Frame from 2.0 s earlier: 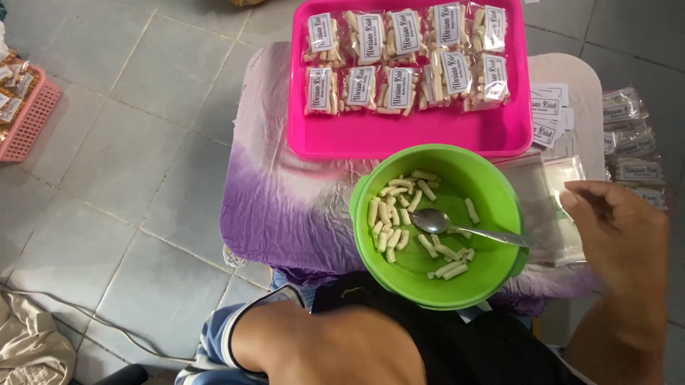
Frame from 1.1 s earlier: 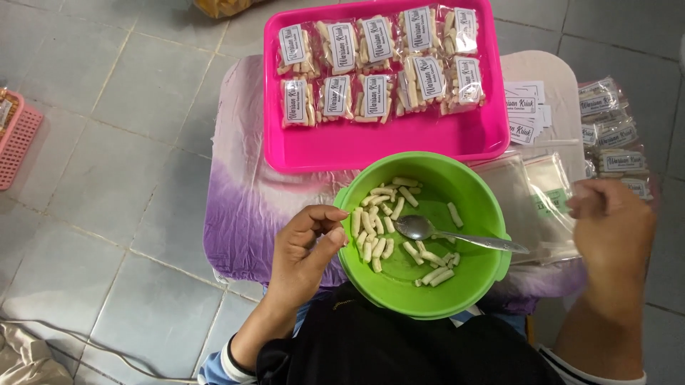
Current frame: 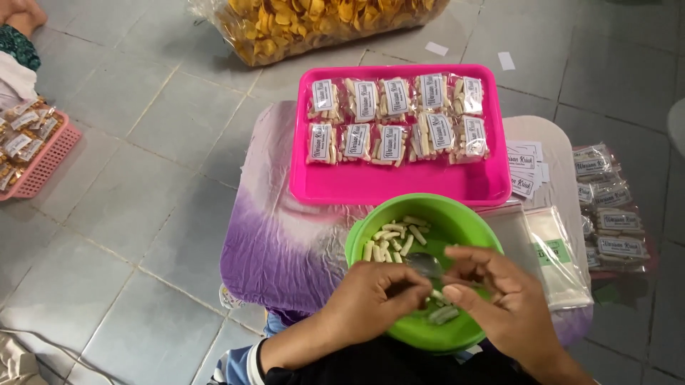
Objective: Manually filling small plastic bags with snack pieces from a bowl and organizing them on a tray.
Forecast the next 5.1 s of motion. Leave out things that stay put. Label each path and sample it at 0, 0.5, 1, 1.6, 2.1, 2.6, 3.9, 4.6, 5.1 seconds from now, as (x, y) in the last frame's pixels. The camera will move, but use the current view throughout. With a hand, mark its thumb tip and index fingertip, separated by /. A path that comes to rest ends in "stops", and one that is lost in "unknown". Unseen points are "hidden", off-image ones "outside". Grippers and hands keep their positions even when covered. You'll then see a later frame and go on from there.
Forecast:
small clear plastic bag: (437, 282) (440, 278) (418, 277) (419, 281) (420, 277) (433, 271) (419, 285) (416, 300) (414, 295)
left hand: (420, 287)/(427, 286) (404, 299)/(405, 292) (389, 303)/(398, 276) (401, 299)/(390, 297) (400, 291)/(395, 292) (408, 282)/(402, 295) (375, 286)/(384, 274) (401, 323)/(413, 255) (401, 310)/(421, 252)
right hand: (453, 296)/(453, 247) (473, 278)/(474, 260) (450, 287)/(445, 273) (438, 288)/(443, 280) (439, 283)/(445, 271) (457, 282)/(465, 270) (460, 309)/(448, 301) (429, 330)/(410, 315) (433, 326)/(413, 308)

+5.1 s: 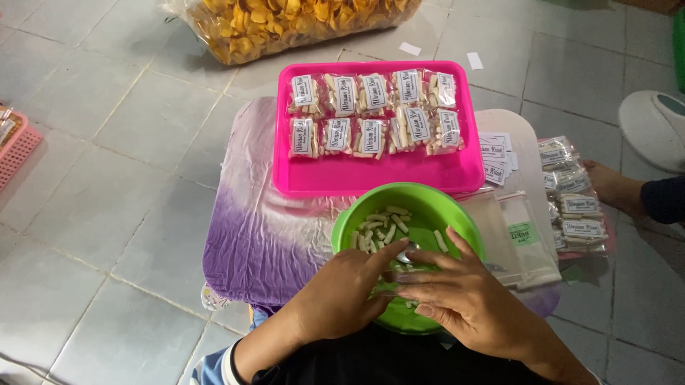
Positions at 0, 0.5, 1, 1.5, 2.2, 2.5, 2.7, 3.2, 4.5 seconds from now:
small clear plastic bag: (398, 283) (395, 285) (394, 283) (387, 274) (385, 295) (387, 298) (393, 300) (394, 298) (384, 291)
left hand: (386, 300)/(403, 241) (384, 303)/(402, 241) (374, 304)/(389, 239) (353, 274)/(362, 252) (374, 328)/(388, 253) (383, 327)/(396, 245) (388, 325)/(404, 248) (389, 322)/(404, 249) (363, 322)/(374, 254)
right hand: (417, 313)/(398, 296) (412, 322)/(391, 298) (424, 310)/(405, 292) (428, 304)/(408, 287) (415, 322)/(394, 307) (410, 331)/(391, 315) (410, 333)/(389, 316) (411, 328)/(389, 308) (432, 314)/(400, 306)

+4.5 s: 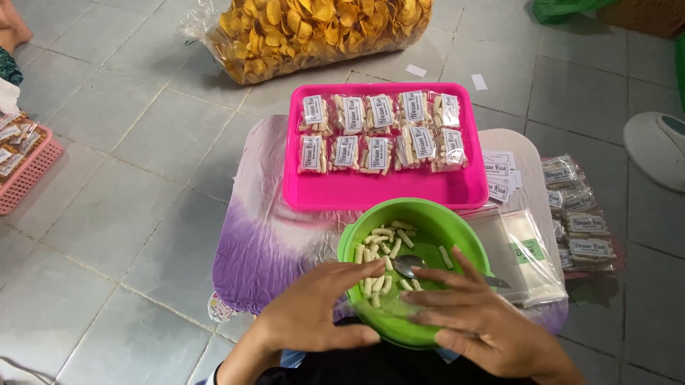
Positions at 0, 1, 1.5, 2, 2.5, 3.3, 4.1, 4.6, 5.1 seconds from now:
small clear plastic bag: (390, 304) (395, 313) (405, 316) (401, 304) (402, 301) (401, 296) (408, 295) (401, 296) (399, 295)
metal spoon: (443, 274) (443, 274) (443, 274) (443, 274) (443, 274) (447, 276) (456, 274) (441, 256) (451, 238)
left hand: (369, 334)/(381, 267) (376, 334)/(406, 265) (397, 337)/(414, 257) (385, 322)/(399, 268) (382, 319)/(393, 266) (377, 320)/(385, 269) stops
right hand: (437, 329)/(406, 320) (437, 343)/(405, 323) (434, 353)/(404, 334) (445, 355)/(424, 320) (448, 343)/(435, 320) (460, 306)/(453, 277) (484, 288)/(472, 264) (452, 265)/(453, 258) (473, 252)/(468, 242)

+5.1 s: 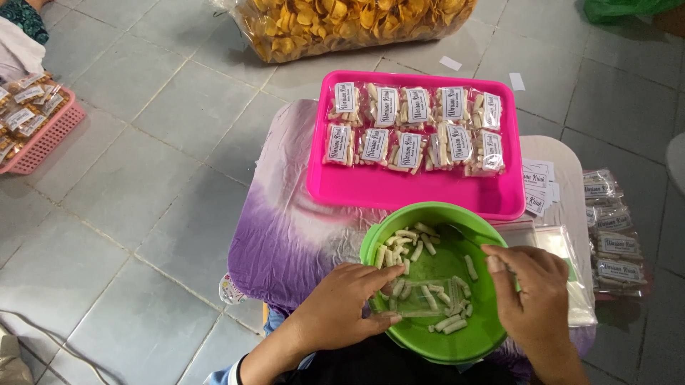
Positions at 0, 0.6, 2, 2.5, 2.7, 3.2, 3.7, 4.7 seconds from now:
small clear plastic bag: (415, 298) (416, 300) hidden hidden (408, 270) (401, 228) (418, 236) (438, 225)
metal spoon: (477, 246) (491, 254) (491, 286) (502, 279) (512, 272) (545, 249) (539, 233) (518, 226)
right hand: (495, 260)/(491, 250) (519, 286)/(510, 271) (541, 288)/(527, 277) (568, 282)/(556, 266) (591, 280)/(581, 264) (647, 252)/(628, 244) (629, 227)/(621, 212) (606, 235)/(600, 224)

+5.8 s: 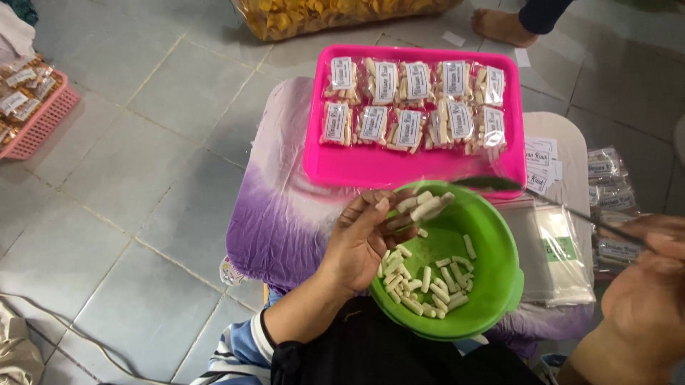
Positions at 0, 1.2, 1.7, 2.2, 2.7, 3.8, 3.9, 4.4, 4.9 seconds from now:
small clear plastic bag: (439, 205) (438, 212) (439, 218) (410, 202) (409, 201) (407, 198) (407, 198) (402, 195) (398, 195)
metal spoon: (557, 204) (545, 221) (537, 227) (590, 228) (460, 254) (493, 288) (491, 284) (488, 266) (488, 261)
left hand: (384, 207)/(385, 200) (402, 219)/(402, 198) (411, 233)/(412, 198) (377, 209)/(373, 186) (379, 211)/(377, 192) (378, 209)/(378, 190) (378, 210)/(377, 190) (373, 205)/(376, 188) (370, 209)/(373, 190)
right hand: (656, 251)/(648, 245) (646, 261)/(636, 249) (643, 260)/(637, 255) (664, 261)/(660, 256) (476, 262)/(467, 252) (523, 282)/(512, 269) (527, 279)/(517, 268) (543, 263)/(532, 251) (551, 259)/(541, 246)

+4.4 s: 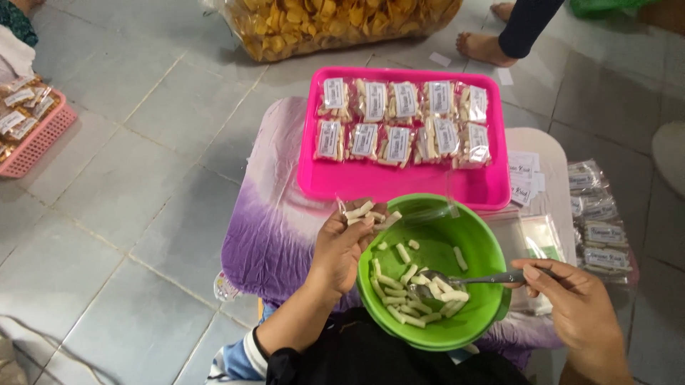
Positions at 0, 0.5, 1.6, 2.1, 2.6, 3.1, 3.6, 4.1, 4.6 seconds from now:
small clear plastic bag: (394, 212) (389, 211) (389, 212) (393, 219) (402, 224) (416, 233) (418, 225) (424, 223) (411, 231)
metal spoon: (479, 280) (479, 275) (531, 256) (560, 241) (542, 232) (520, 220) (515, 207) (591, 226) (466, 263)
left hand: (366, 222)/(369, 205) (363, 225)/(366, 207) (353, 222)/(360, 204) (355, 229)/(361, 208) (363, 232)/(370, 209) (385, 240)/(392, 215) (387, 231)/(396, 212) (388, 232)/(394, 210) (375, 239)/(382, 226)
right hand: (531, 277)/(520, 265) (539, 273)/(529, 260) (619, 251)/(605, 241) (657, 259)/(647, 229) unknown

